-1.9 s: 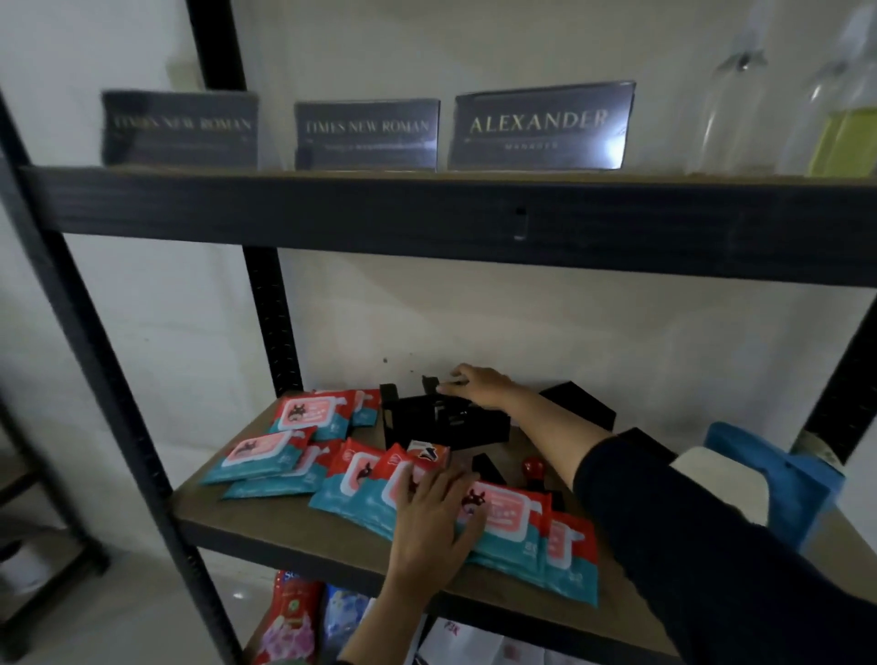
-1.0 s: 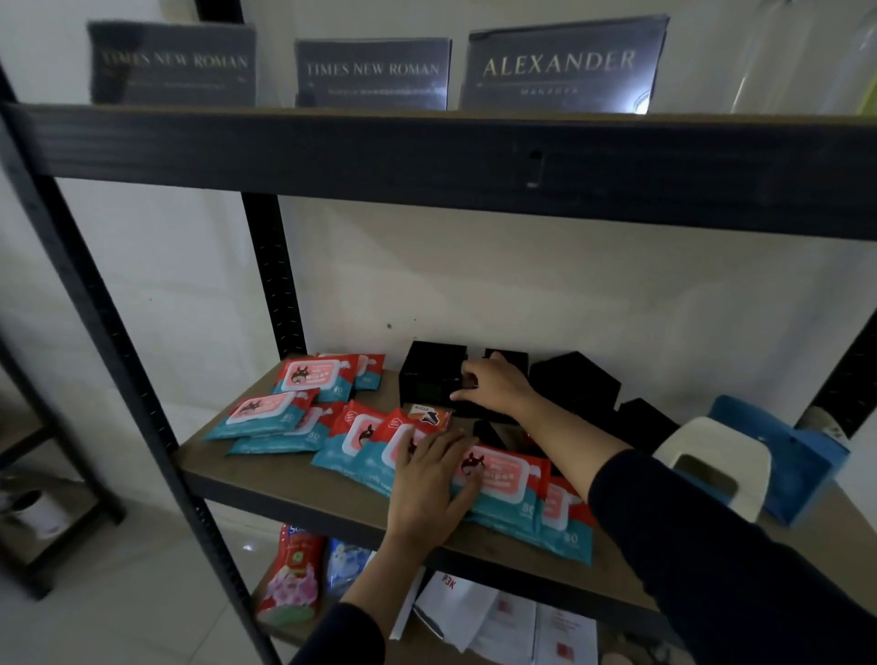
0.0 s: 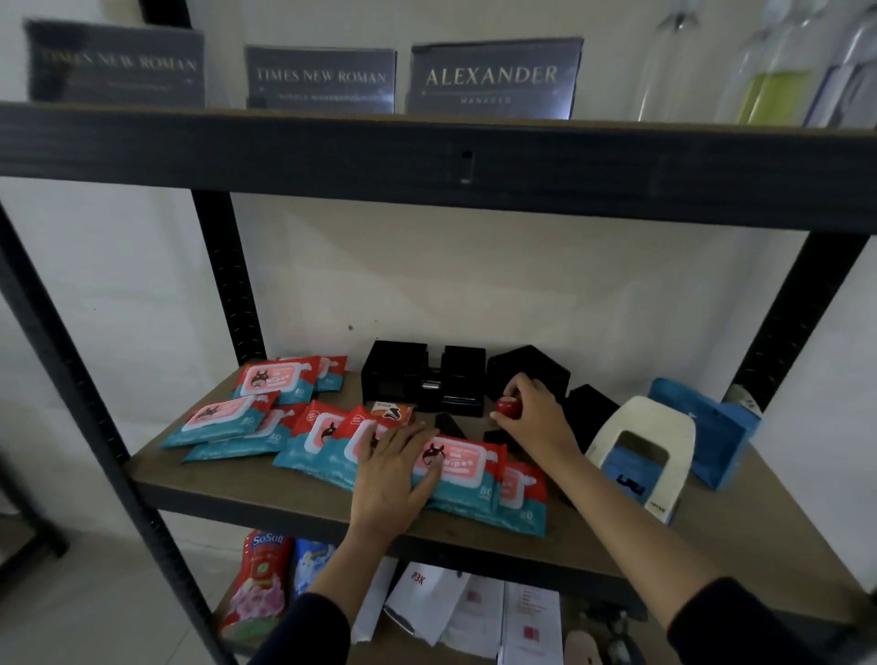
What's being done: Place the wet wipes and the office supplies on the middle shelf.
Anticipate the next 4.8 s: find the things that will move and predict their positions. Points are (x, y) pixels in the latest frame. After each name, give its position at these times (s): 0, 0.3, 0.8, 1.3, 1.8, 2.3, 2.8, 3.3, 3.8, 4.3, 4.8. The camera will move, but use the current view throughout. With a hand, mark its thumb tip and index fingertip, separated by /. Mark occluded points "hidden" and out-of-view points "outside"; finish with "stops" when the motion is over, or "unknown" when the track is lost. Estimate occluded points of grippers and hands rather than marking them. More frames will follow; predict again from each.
red-handled rubber stamp: (449, 426) (449, 426) (452, 426) (451, 424) (458, 420) (456, 431) (454, 425) (453, 417) (459, 411) stops
left hand: (440, 456)/(433, 431) (440, 458)/(434, 433) (439, 408)/(453, 410) (444, 432)/(459, 424) (461, 426)/(460, 411) (471, 421)/(462, 415) (453, 422)/(460, 412) (439, 421)/(447, 409) (426, 407)/(441, 405) (406, 439)/(383, 411) (394, 457)/(377, 431)
right hand: (491, 414)/(506, 398) (504, 421)/(515, 404) (513, 430)/(523, 402) (527, 440)/(531, 420) (519, 445)/(522, 425) (519, 447)/(521, 424) (519, 447)/(522, 425) (519, 448)/(522, 426) (520, 447)/(523, 426) (470, 414)/(468, 403) (383, 415)/(404, 416)

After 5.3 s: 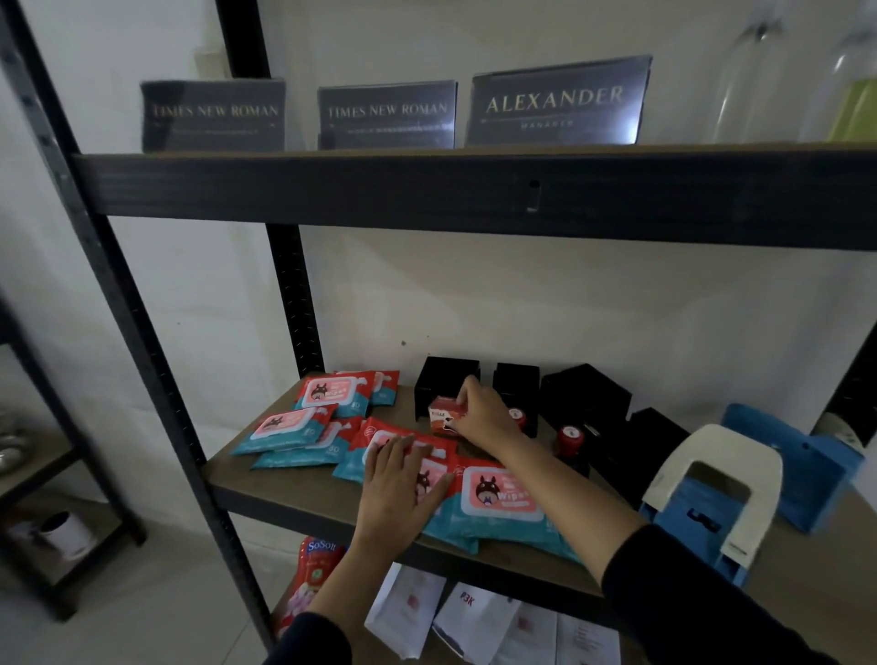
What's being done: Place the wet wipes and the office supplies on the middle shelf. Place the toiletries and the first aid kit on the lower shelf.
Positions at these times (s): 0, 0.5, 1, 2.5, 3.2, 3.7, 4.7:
blue and cream hole punch: (798, 462) (798, 462) (798, 462) (829, 458) (743, 477) hidden hidden
left hand: (449, 474)/(430, 448) (460, 443)/(439, 428) (711, 529)/(672, 471) (791, 611)/(702, 496) (388, 613)/(391, 572) (266, 652)/(270, 618) (365, 649)/(366, 640)
right hand: (455, 424)/(462, 405) (499, 392)/(496, 389) (865, 471)/outside (847, 482)/(836, 466) (459, 571)/(454, 556) outside/(358, 653) outside

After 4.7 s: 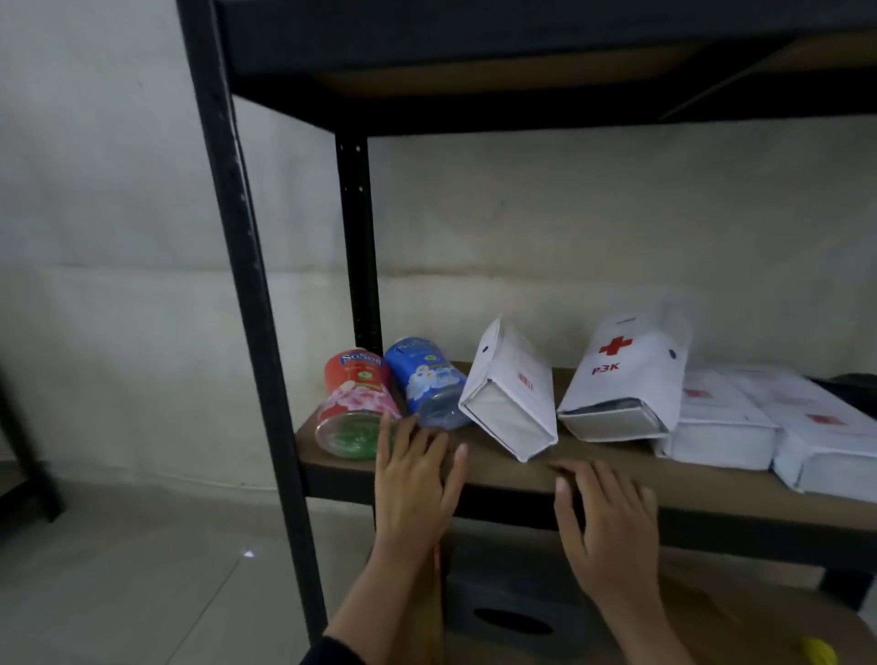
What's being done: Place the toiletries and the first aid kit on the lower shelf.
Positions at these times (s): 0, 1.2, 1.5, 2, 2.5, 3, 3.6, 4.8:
blue SoSoft bottle: (428, 383) (438, 384) (433, 319) (419, 314) stops
red SoSoft bottle: (356, 402) (356, 402) (356, 402) (356, 402) (364, 406) (356, 326) (365, 337) (364, 342)
left hand: (461, 446)/(454, 449) (462, 359)/(400, 331) (462, 333)/(397, 283) (453, 334)/(398, 288) (408, 390)/(335, 338) (398, 344)/(314, 300) (403, 386)/(327, 349) (400, 427)/(346, 385)
right hand: (561, 483)/(560, 475) (562, 462)/(563, 475) (557, 463)/(560, 476) (560, 467)/(559, 476) (563, 468)/(562, 473) (565, 472)/(565, 474) (558, 479)/(555, 471) (524, 379)/(525, 361)

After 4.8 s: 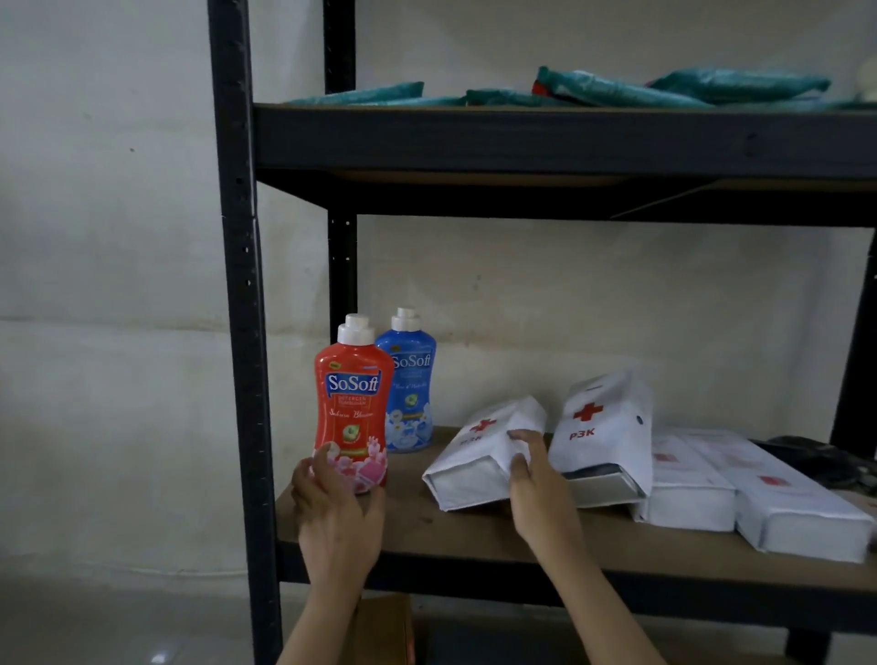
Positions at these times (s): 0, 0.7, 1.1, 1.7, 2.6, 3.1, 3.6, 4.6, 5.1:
white P3K first aid kit: (484, 454) (466, 452) stops
white P3K first aid kit: (603, 439) (597, 438) (556, 446) stops
white P3K first aid kit: (682, 479) (682, 479) (682, 479) (652, 463) (641, 437) (624, 438) (635, 450) stops
white P3K first aid kit: (774, 488) (774, 488) (774, 488) (774, 488) (774, 488) (774, 488) (744, 475) (737, 474) (728, 481)
pink computer mouse: hidden outside outside outside outside outside outside outside (865, 511)
left hand: (384, 497)/(331, 453) (404, 517)/(372, 468) (440, 495)/(409, 471) (573, 519)/(574, 491) (612, 535)/(596, 510) (612, 533)/(598, 509) (627, 529)/(618, 520) (675, 534)/(667, 520) (714, 525)/(701, 514)
right hand: (511, 446)/(510, 428) (574, 461)/(638, 432) (578, 450)/(602, 428) (654, 464)/(731, 470) (626, 495)/(682, 430) (621, 482)/(624, 427) (721, 519)/(759, 477) (787, 461)/(799, 467) (845, 508)/(875, 494)

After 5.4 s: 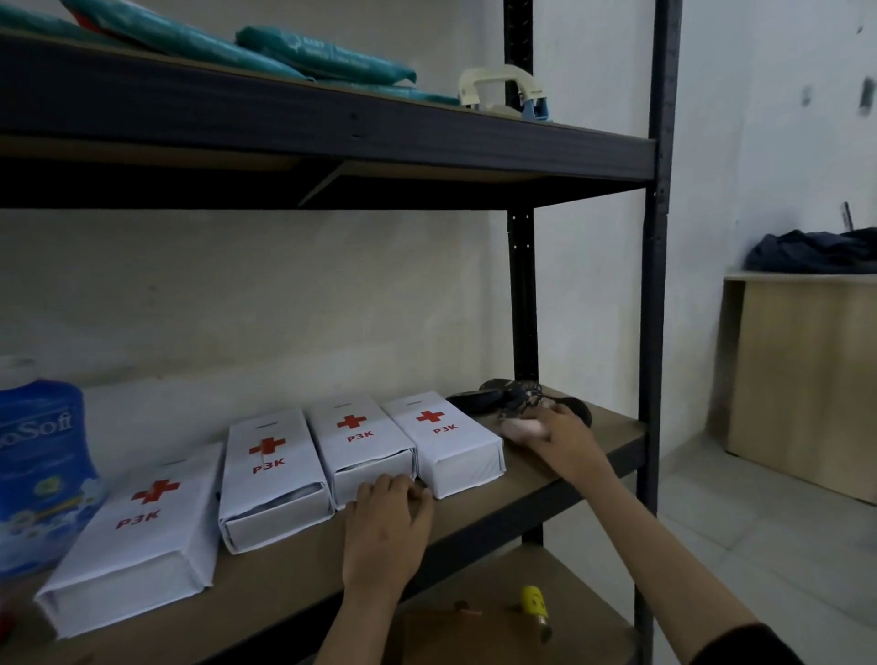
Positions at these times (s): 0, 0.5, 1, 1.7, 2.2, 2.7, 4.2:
black wired computer mouse: (573, 410) (560, 411) (562, 413) (567, 427) (576, 429) stops
left hand: (430, 487)/(425, 485) (432, 489)/(423, 487) (433, 490)/(424, 485) (438, 489)/(426, 479) (437, 482)/(429, 478) (439, 480)/(428, 474) (414, 502)/(409, 497)
right hand: (517, 433)/(526, 414) (540, 397)/(548, 406) (549, 399)/(579, 388) (550, 420)/(553, 412) (472, 418)/(475, 388) (470, 382)/(475, 393) (490, 358)/(487, 358)

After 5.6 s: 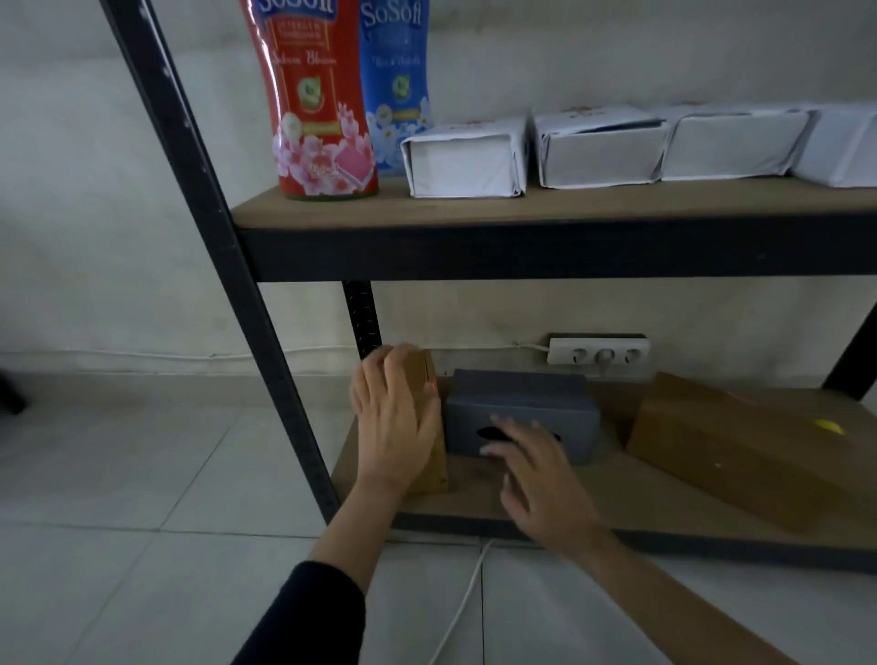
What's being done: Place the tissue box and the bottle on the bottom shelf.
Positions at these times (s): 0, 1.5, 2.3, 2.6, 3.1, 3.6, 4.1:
brown tissue box: (740, 450) (740, 450) (740, 450) (740, 450) (726, 448) (671, 406) (670, 415)
left hand: (433, 387)/(407, 346) (502, 493)/(434, 480) (514, 505)/(462, 479) (561, 511)/(521, 477) (659, 525)/(637, 488) (668, 513)/(632, 486) (711, 494)/(683, 487)
right hand: (502, 482)/(484, 451) (531, 423)/(540, 379) (542, 381)/(535, 367) (624, 383)/(624, 363) (720, 442)/(741, 405) (706, 442)/(692, 365) (726, 461)/(720, 399)

